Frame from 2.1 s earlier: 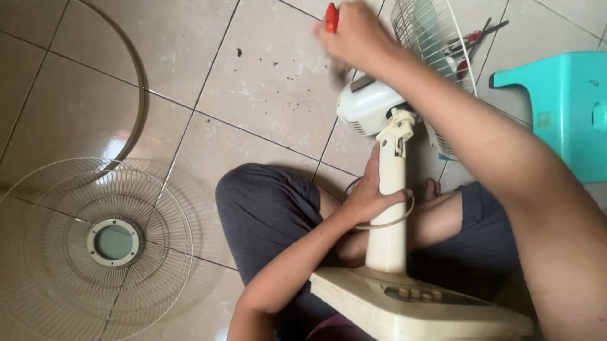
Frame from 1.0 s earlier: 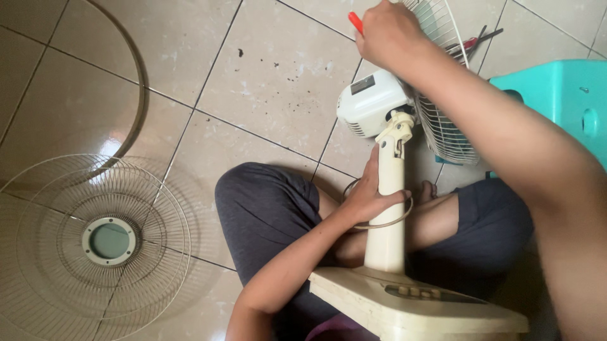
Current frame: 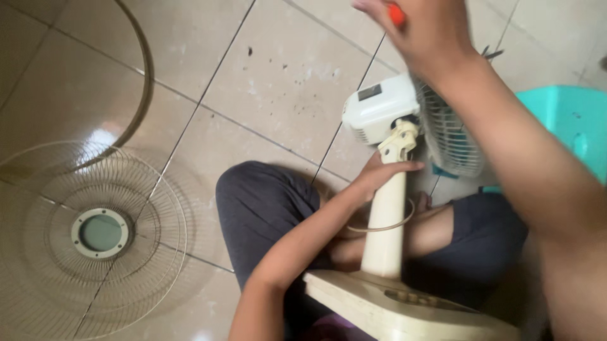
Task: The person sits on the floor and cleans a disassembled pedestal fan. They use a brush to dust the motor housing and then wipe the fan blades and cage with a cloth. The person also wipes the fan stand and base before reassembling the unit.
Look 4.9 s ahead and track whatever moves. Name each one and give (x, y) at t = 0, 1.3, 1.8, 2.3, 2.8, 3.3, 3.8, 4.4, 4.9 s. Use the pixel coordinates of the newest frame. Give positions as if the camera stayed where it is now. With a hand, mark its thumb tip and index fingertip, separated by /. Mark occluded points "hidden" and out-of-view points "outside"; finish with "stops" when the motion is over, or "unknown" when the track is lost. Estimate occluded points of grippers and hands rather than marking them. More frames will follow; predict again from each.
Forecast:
white electric fan with teal blades: (398, 153) (582, 68) (528, 67) (515, 87) (602, 127) (594, 115) (592, 115) (595, 108) (598, 113)
paintbrush with red-tipped handle: (406, 33) outside outside outside outside outside outside outside outside
left hand: (415, 169)/(404, 159) (522, 123)/(527, 74) (485, 109)/(500, 90) (474, 150)/(487, 114) (524, 227)/(399, 114) (505, 204)/(431, 122) (502, 195)/(432, 113) (490, 190)/(423, 109) (502, 196)/(432, 111)
right hand: (392, 6)/(394, 3) outside outside outside outside outside outside outside outside

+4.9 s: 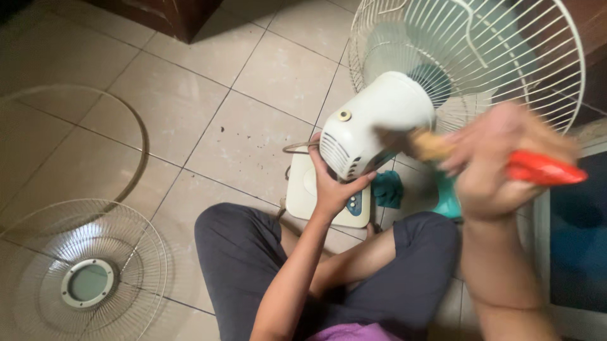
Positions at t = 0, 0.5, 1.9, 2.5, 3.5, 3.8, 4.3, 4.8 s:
white electric fan with teal blades: (398, 118) (400, 117) (395, 110) (420, 106) (412, 103) (410, 103) (418, 102) (399, 127)
paintbrush with red-tipped handle: (460, 154) (436, 207) (325, 124) (306, 156) (319, 111) (323, 112) (288, 149) (326, 102)
left hand: (372, 174)/(323, 132) (314, 183)/(329, 133) (288, 173)/(328, 132) (308, 170)/(345, 156) (314, 156)/(335, 149) (314, 156)/(335, 149) (336, 170)/(346, 161) (321, 171)/(326, 154)
right hand: (469, 133)/(451, 155) (443, 210)/(433, 212) (272, 109)/(308, 114) (279, 153)/(294, 148) (300, 115)/(317, 110) (305, 114)/(317, 103) (267, 143)/(283, 133) (294, 72)/(317, 69)

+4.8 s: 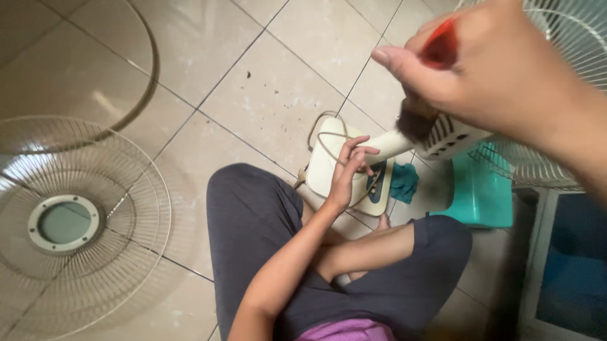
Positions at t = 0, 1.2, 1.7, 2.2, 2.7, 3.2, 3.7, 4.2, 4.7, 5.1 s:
white electric fan with teal blades: (460, 128) (487, 109) (487, 103) (482, 108) (468, 90) (424, 89) (434, 85) (507, 95) (484, 78) (482, 80)
paintbrush with red-tipped handle: (427, 85) outside (555, 191) (503, 209) (552, 238) (445, 216) (417, 199) stops
teal cloth: (403, 183) (403, 183) (403, 183) (403, 183) (403, 183) (403, 183) (364, 188) (448, 128) (407, 124) (493, 172)
left hand: (360, 155)/(366, 138) (460, 151)/(471, 74) (461, 141)/(472, 63) (461, 142)/(466, 63) (434, 125)/(447, 27) (394, 84)/(424, 6) (410, 60)/outside (444, 205)/(442, 148) (402, 183)/(381, 79) (384, 221)/(338, 163)
right hand: (412, 39)/(435, 42) outside/(590, 193) (557, 228)/(524, 216) (495, 238)/(479, 221) (584, 275)/(547, 258) (430, 197)/(432, 202) (368, 186)/(375, 166) (460, 151)/(492, 130) (410, 125)/(427, 120) (511, 168)/(525, 157)

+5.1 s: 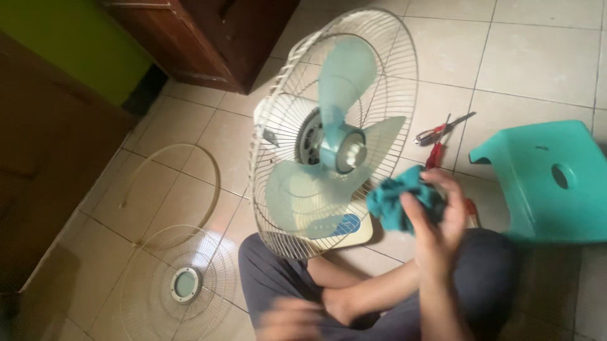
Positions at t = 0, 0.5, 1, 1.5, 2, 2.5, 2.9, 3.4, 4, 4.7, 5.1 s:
white electric fan with teal blades: (321, 147) (322, 150) (330, 153) (333, 143) (338, 141) (313, 150) (319, 149) (316, 145) (311, 144) (314, 138) (311, 135)
teal cloth: (403, 200) (379, 194) (301, 202) (295, 183) (313, 119) (276, 181) (271, 157) (261, 161) (299, 212) (327, 126) (336, 122)
left hand: (301, 267)/(249, 235) (309, 264)/(291, 220) (296, 219)/(280, 203) (270, 229)/(284, 192) (269, 224)/(286, 179) (219, 193)/(244, 163) (213, 169)/(244, 139) (226, 175)/(242, 149) (227, 192)/(241, 165) (287, 79)/(348, 88) (298, 78)/(355, 81)
right hand: (401, 194)/(416, 179) (381, 191)/(388, 176) (276, 215)/(284, 203) (276, 194)/(285, 181) (282, 148)/(293, 140) (252, 204)/(259, 193) (228, 170)/(239, 161) (225, 176)/(234, 168) (287, 224)/(294, 217) (330, 125)/(337, 109) (337, 123)/(346, 110)

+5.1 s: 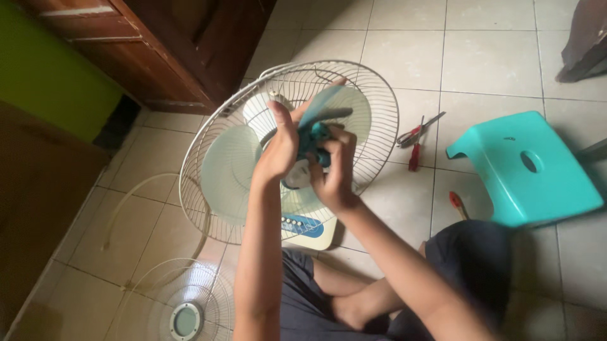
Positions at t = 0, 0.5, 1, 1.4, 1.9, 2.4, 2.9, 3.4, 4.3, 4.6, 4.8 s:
teal cloth: (315, 142) (303, 123) (299, 92) (309, 98) (349, 96) (314, 111) (326, 168) (317, 172) (326, 151) (325, 140) (356, 106)
left hand: (273, 107)/(328, 101) (254, 120)/(320, 109) (248, 133)/(304, 114) (275, 129)/(301, 112) (250, 128)/(281, 96) (231, 139)/(261, 94) (218, 170)/(230, 120) (215, 180)/(228, 127) (262, 165)/(273, 134) (263, 166)/(273, 139) (264, 169)/(272, 142)
right hand: (316, 143)/(324, 131) (312, 128)/(316, 117) (308, 112)/(307, 102) (316, 123)/(315, 111) (340, 120)/(337, 107) (328, 136)/(310, 120) (328, 173)/(327, 159) (311, 181)/(308, 169) (341, 150)/(339, 142) (330, 145)/(333, 139) (345, 128)/(348, 118)

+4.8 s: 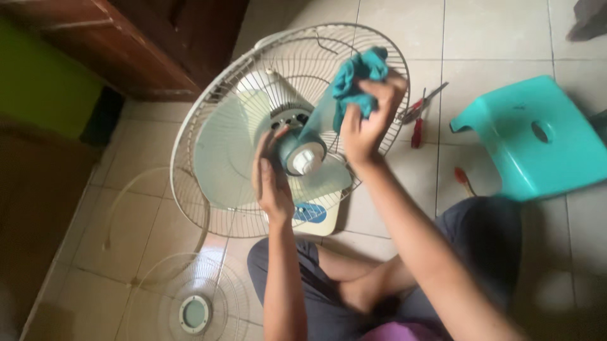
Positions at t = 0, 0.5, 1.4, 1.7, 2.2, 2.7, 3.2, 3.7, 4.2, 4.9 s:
white electric fan with teal blades: (294, 138) (294, 142) (296, 140) (293, 141) (292, 143) (292, 146) (287, 149) (289, 149) (291, 148) (287, 141)
teal cloth: (357, 85) (317, 134) (373, 86) (360, 104) (363, 118) (302, 76) (353, 119) (375, 139) (359, 151) (336, 202)
left hand: (261, 162)/(267, 131) (264, 161)/(271, 132) (265, 166)/(273, 136) (264, 170)/(268, 139) (259, 170)/(262, 139) (275, 159)/(272, 138) (272, 149)/(274, 131) (276, 147)/(279, 130) (274, 146)/(277, 129) (262, 161)/(266, 139)
right hand: (345, 110)/(348, 99) (328, 139)/(328, 133) (361, 111)/(362, 96) (356, 123)/(356, 114) (357, 132)/(361, 116) (322, 121)/(308, 112) (334, 120)/(360, 132) (386, 118)/(364, 122) (377, 136)/(353, 125) (335, 173)/(319, 175)

